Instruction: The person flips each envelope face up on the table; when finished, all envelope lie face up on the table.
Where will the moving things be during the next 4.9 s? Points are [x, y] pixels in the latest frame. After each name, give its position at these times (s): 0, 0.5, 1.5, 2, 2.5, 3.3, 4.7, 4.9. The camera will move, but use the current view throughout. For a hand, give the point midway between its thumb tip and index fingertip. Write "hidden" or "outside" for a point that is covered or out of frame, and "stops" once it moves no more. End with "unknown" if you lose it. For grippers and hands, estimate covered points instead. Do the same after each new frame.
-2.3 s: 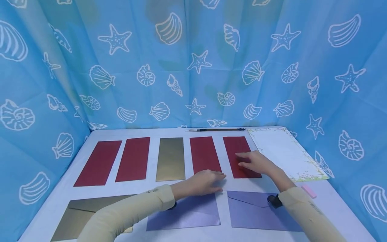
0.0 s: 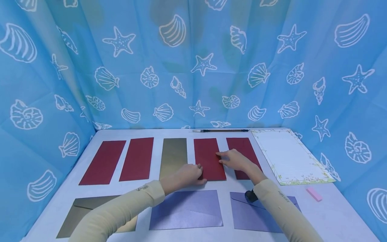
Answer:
red envelope: [209, 158] [210, 159] [207, 151] [206, 148] [206, 148] [198, 150] [210, 157] [210, 157]
left hand: [206, 173] [207, 173] [206, 169] [206, 165] [205, 165] [197, 157] [202, 174] [201, 174]
right hand: [220, 156] [223, 153] [217, 141] [214, 137] [211, 136] [208, 154] [219, 161] [219, 161]

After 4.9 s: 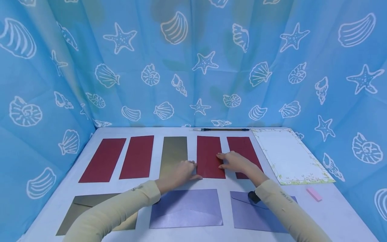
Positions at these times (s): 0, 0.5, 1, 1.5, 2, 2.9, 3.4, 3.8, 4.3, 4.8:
left hand: [202, 172] [207, 171] [208, 174] [207, 174] [197, 174] [168, 174] [169, 171] stops
right hand: [219, 160] [219, 168] [220, 171] [220, 171] [217, 166] [193, 159] [185, 162] [186, 163] [187, 161] [192, 146]

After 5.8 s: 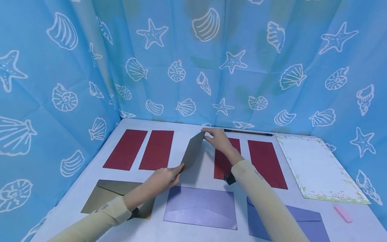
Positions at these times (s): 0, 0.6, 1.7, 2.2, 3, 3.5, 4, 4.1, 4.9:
gold envelope: [193, 151] [192, 151] [185, 151] [188, 154] [192, 158] [192, 158] [192, 155] stops
left hand: [186, 169] [186, 172] [178, 158] [179, 162] [181, 168] [181, 180] [184, 176] [184, 176] [168, 171]
right hand: [206, 133] [203, 127] [200, 142] [202, 147] [204, 146] [207, 157] [207, 154] [207, 154] [200, 151]

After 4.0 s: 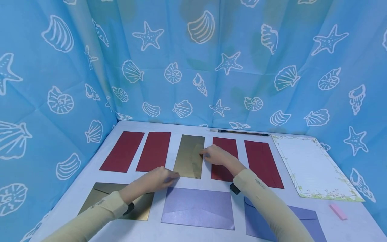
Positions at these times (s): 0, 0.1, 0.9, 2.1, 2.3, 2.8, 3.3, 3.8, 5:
left hand: [181, 177] [181, 177] [165, 173] [151, 165] [153, 165] [152, 167] [151, 170] [150, 167] [149, 161]
right hand: [204, 155] [204, 154] [197, 152] [166, 162] [167, 162] [168, 161] [170, 157] [175, 145] [168, 136]

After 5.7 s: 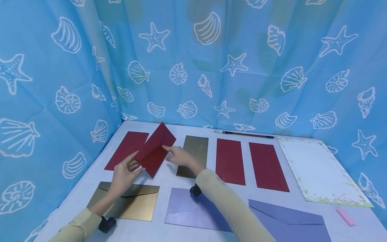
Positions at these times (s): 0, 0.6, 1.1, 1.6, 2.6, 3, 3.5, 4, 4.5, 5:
left hand: [147, 158] [146, 158] [149, 163] [149, 165] [153, 173] [137, 171] [121, 167] [124, 164] [123, 168] [124, 169]
right hand: [168, 151] [170, 155] [171, 156] [173, 156] [173, 162] [170, 152] [153, 148] [138, 163] [138, 167] [141, 165]

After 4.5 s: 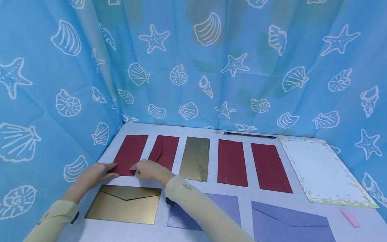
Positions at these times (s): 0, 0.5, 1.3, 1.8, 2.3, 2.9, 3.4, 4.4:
left hand: [124, 170] [125, 171] [121, 169] [124, 167] [124, 168] [119, 159] [117, 159] [118, 167]
right hand: [140, 169] [142, 167] [148, 150] [144, 147] [138, 154] [137, 163] [137, 167] [138, 167]

